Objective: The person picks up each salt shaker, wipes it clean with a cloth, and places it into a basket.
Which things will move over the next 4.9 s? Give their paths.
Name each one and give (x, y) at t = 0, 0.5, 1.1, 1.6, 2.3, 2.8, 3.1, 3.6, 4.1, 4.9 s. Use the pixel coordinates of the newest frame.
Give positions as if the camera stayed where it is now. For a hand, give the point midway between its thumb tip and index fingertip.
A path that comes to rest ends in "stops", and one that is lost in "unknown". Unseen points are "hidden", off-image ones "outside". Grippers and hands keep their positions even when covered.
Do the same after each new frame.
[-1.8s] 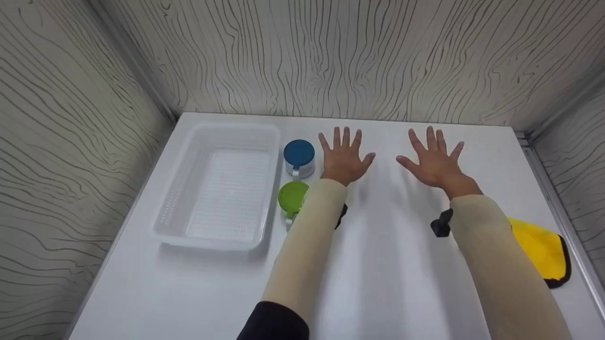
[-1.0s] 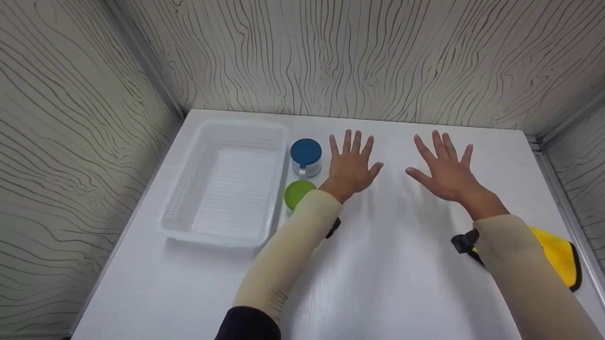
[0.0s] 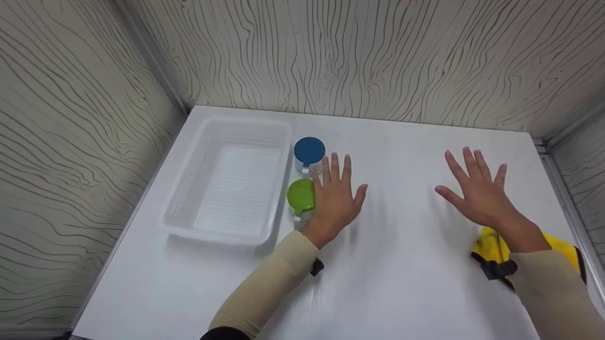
green-lidded salt shaker: (303, 199) (303, 199) (303, 199) (303, 199) (304, 199) (305, 199) (306, 199) (310, 202) (312, 203) (318, 205)
left hand: (364, 178) (342, 199) (320, 216) (307, 217) (302, 218) (300, 214) (301, 214) (304, 217) stops
right hand: (448, 178) (474, 187) (508, 204) (523, 224) (518, 230) stops

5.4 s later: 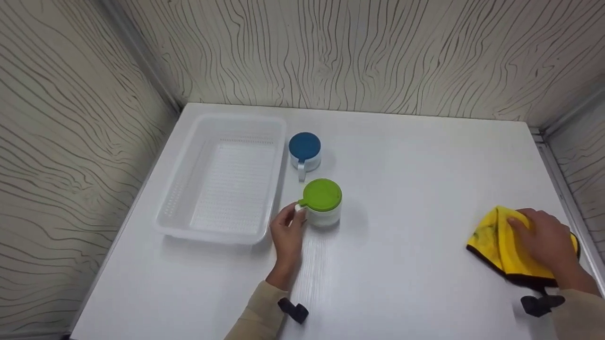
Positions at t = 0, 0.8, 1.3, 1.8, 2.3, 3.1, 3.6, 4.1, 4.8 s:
green-lidded salt shaker: (322, 201) (337, 197) (345, 191) (358, 186) (365, 184) (381, 184) (387, 185) stops
yellow cloth with black trim: (515, 246) (500, 229) (489, 228) (466, 233) (437, 236) (392, 236) stops
left hand: (310, 215) (324, 208) (331, 201) (342, 194) (351, 193) (363, 193) (366, 197) stops
right hand: (520, 223) (510, 211) (496, 206) (472, 216) (439, 221) (390, 221) (381, 215) (386, 216) (394, 217)

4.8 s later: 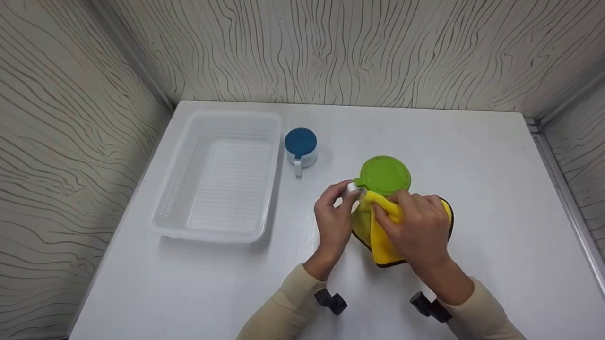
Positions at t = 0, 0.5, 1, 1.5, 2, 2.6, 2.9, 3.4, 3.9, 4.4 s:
green-lidded salt shaker: (384, 181) (380, 183) (379, 185) (380, 188) (382, 193) (386, 196) (384, 196) (380, 192) stops
yellow cloth with black trim: (387, 230) (397, 231) (407, 230) (418, 225) (425, 218) (427, 214) (430, 214) (432, 219) (433, 235) (415, 249)
right hand: (392, 212) (398, 211) (410, 210) (422, 202) (432, 195) (434, 191) (438, 190) (442, 199) (440, 210) (416, 223)

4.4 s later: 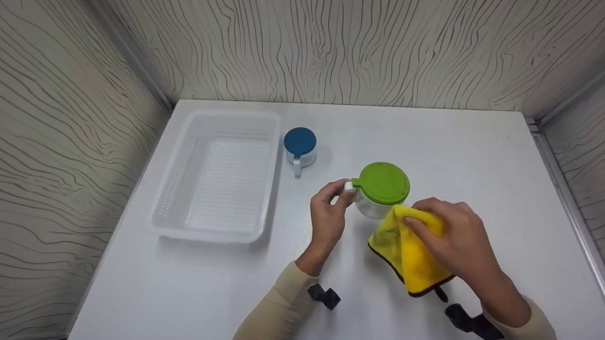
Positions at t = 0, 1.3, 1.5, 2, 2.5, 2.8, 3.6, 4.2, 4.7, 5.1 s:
yellow cloth with black trim: (414, 249) (382, 229) (382, 228) (381, 229) (385, 230) (393, 231) (412, 226) (420, 220) (422, 212) (422, 209)
right hand: (416, 223) (385, 210) (385, 211) (386, 212) (388, 215) (395, 216) (416, 209) (427, 199) (430, 192) (431, 188)

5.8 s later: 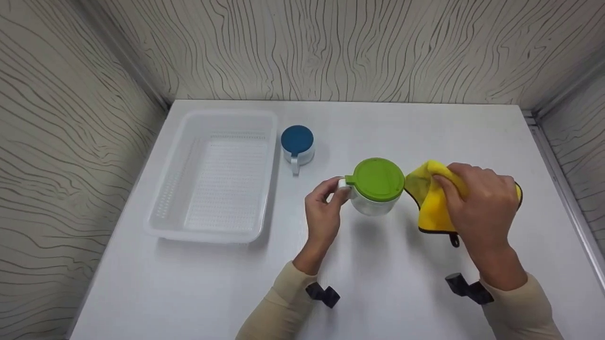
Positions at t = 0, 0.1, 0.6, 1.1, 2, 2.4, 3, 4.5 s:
green-lidded salt shaker: (376, 186) (377, 186) (375, 185) (378, 184) (391, 181) (390, 181) (386, 182) (380, 187)
yellow cloth with black trim: (440, 198) (441, 199) (450, 217) (419, 242) (382, 228) (382, 227) (384, 228) (424, 224)
right hand: (451, 179) (454, 180) (455, 196) (413, 220) (376, 208) (379, 209) (381, 213) (424, 204)

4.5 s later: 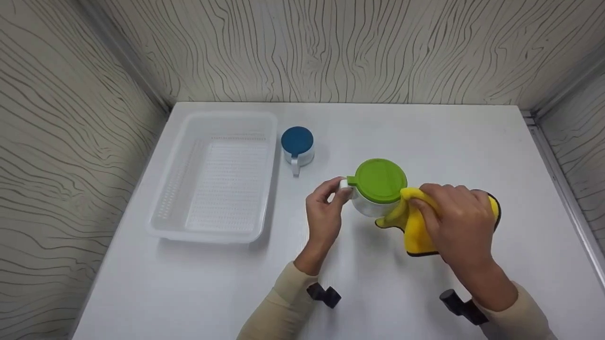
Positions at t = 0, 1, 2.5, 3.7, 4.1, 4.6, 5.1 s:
green-lidded salt shaker: (379, 187) (381, 192) (392, 200) (398, 204) (400, 207) (401, 210) (397, 207)
yellow cloth with black trim: (423, 223) (437, 208) (430, 202) (412, 171) (412, 160) stops
left hand: (357, 191) (360, 194) (370, 199) (376, 202) stops
right hand: (423, 203) (440, 189) (424, 181) (392, 173) (383, 179) (379, 189) (389, 178)

